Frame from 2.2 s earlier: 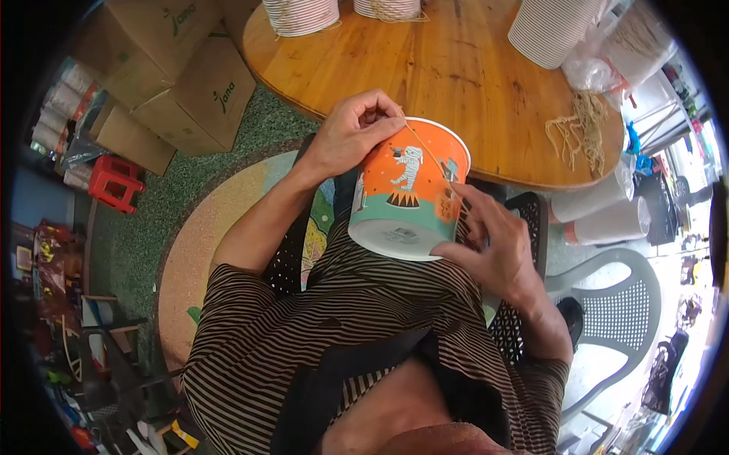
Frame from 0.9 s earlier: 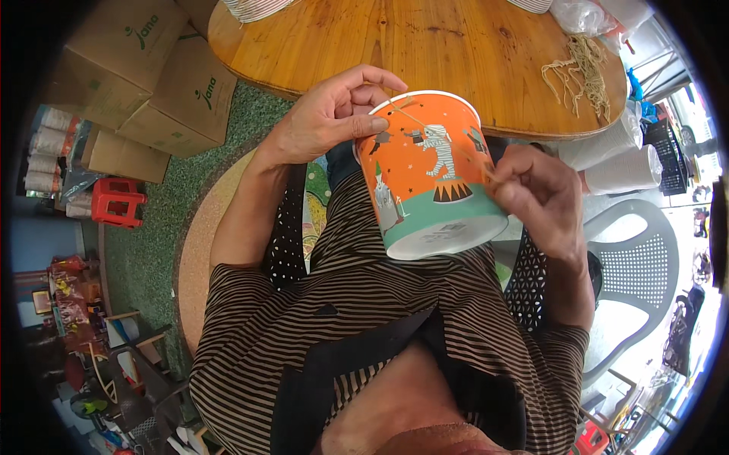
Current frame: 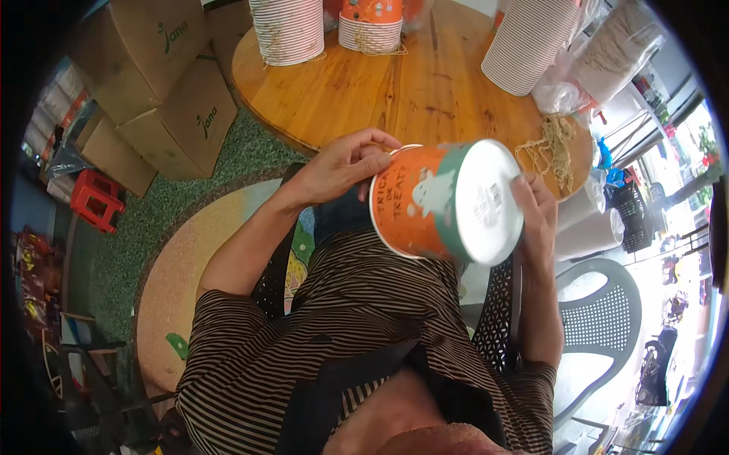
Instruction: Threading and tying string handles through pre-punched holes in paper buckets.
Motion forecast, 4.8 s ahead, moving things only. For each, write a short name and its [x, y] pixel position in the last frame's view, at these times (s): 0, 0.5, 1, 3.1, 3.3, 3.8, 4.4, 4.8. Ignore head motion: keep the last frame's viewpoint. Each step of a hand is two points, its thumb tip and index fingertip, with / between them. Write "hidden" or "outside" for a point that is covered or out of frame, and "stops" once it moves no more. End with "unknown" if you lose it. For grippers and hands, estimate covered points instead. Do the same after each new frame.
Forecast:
orange Halloween paper bucket: [444, 202] [469, 153] outside [372, 3] stops
left hand: [391, 158]/[398, 153] [376, 120]/[381, 117] [354, 128]/[357, 125] [358, 155]/[363, 147] [363, 152]/[366, 144] [357, 148]/[359, 141] [357, 149]/[359, 144] [361, 147]/[362, 139]
right hand: [517, 176]/[508, 183] [537, 147]/[515, 143] outside [412, 30]/[408, 28] [392, 10]/outside [429, 24]/outside [481, 35]/outside [510, 16]/outside

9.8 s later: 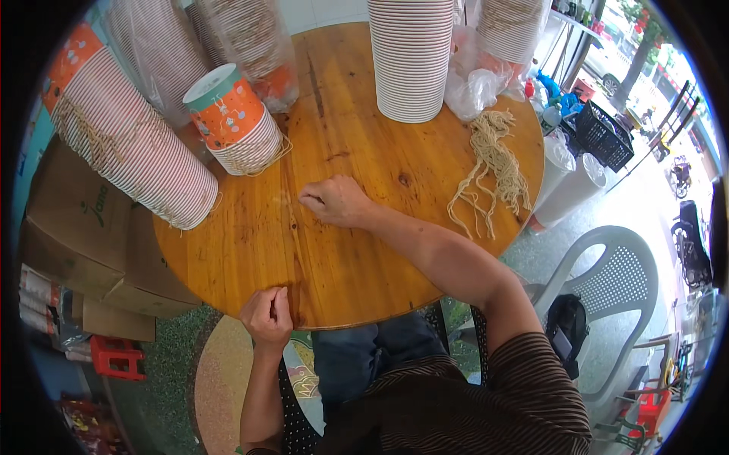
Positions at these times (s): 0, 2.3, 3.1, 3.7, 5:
orange Halloween paper bucket: hidden hidden [421, 81] [383, 206] [301, 235]
orange Halloween paper bucket: hidden outside [338, 149] [360, 119] [360, 119]
left hand: [281, 286]/[280, 291] [287, 284]/[284, 283] [344, 212]/[315, 181] [319, 185]/[316, 182] [418, 318]/[425, 307]

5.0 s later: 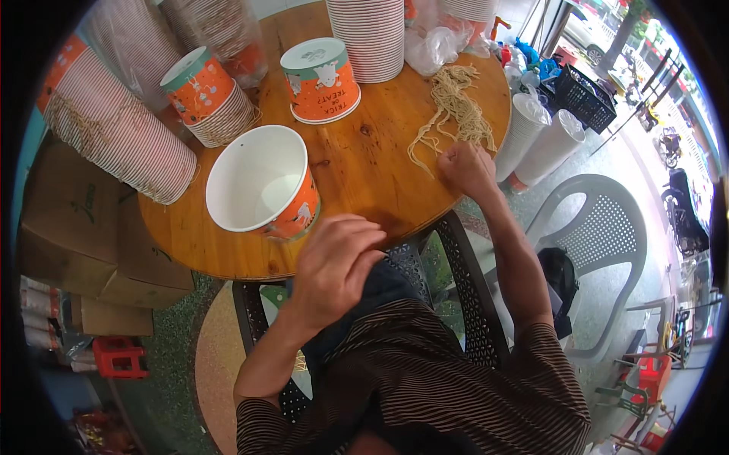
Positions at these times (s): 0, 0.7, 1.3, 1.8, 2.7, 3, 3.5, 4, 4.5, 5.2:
orange Halloween paper bucket: [264, 184] [264, 184] [264, 184] [264, 184] [264, 184] [264, 184] [264, 184] [264, 184] [265, 203] [267, 206]
piece of twine: hidden hidden hidden [432, 149] [355, 280] [337, 298] [323, 298] [350, 290] [337, 281] [334, 278]
left hand: [376, 251]/[379, 236] [432, 175]/[431, 181] [414, 170]/[399, 170] [423, 167]/[414, 172] [314, 325]/[312, 326] [327, 304]/[326, 306] [307, 292]/[306, 287] [243, 260]/[226, 241] [282, 240]/[270, 220] [288, 248]/[274, 225]
right hand: [442, 157]/[453, 161] [429, 163]/[430, 177] [466, 92]/[466, 94] [436, 84]/[462, 77] [450, 76]/[450, 68] [338, 309]/[320, 285] [330, 297]/[335, 298] [333, 272]/[331, 270] [318, 248]/[316, 249] [317, 246]/[316, 245]

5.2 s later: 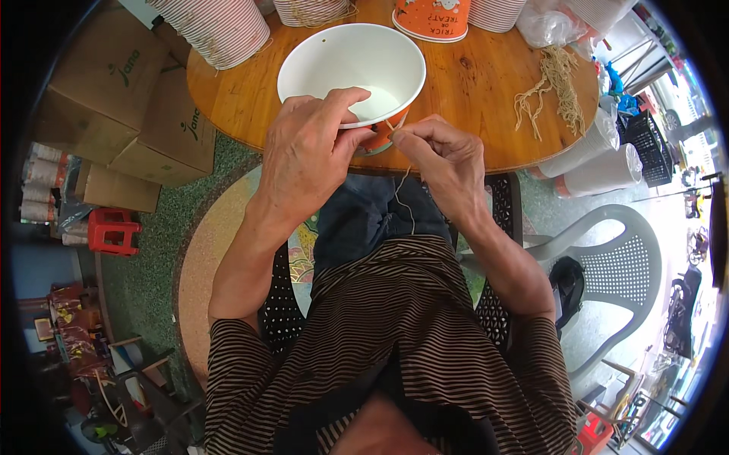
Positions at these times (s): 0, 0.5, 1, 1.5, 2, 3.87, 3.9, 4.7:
orange Halloween paper bucket: [355, 82] [359, 84] [351, 81] [354, 82] [317, 68] [319, 75] [320, 75] [313, 75]
piece of twine: [403, 180] [405, 176] [404, 174] [402, 160] [389, 154] [395, 117] [395, 117] [392, 127]
left hand: [368, 129]/[368, 96] [372, 129]/[378, 94] [378, 106]/[389, 103] [368, 91]/[364, 98] [388, 86]/[386, 79] [371, 103]/[377, 92] [371, 104]/[379, 92] [371, 117]/[379, 107]
right hand: [399, 139]/[396, 138] [398, 133]/[393, 133] [395, 133]/[394, 131] [395, 127]/[386, 130] [377, 140]/[372, 151] [400, 126]/[396, 123] [396, 130]/[393, 128] [399, 116]/[385, 110]

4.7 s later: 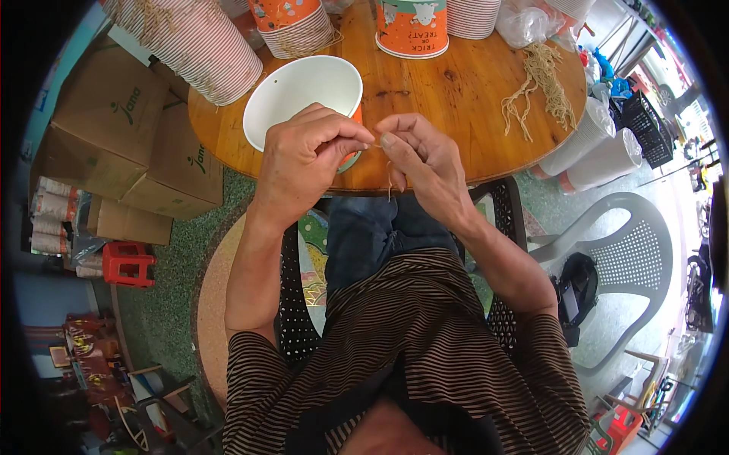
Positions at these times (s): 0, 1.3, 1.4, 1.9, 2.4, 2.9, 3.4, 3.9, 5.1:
piece of twine: [382, 150] [357, 142] [357, 141] [361, 143] [358, 143] [354, 145] [353, 146] [356, 144] [377, 120]
left hand: [361, 143]/[367, 133] [346, 138]/[339, 133] [347, 132]/[336, 125] [339, 139]/[339, 133] [341, 139]/[336, 140] [334, 132]/[334, 124] [334, 132]/[331, 115] [339, 133]/[334, 118] [354, 125]/[355, 113]
right hand: [386, 139]/[374, 134] [358, 146]/[363, 144] [359, 146]/[363, 144] [359, 145]/[359, 142] [363, 142]/[363, 138] [361, 151]/[355, 143] [357, 150]/[356, 139] [362, 145]/[358, 138] [382, 120]/[379, 112]

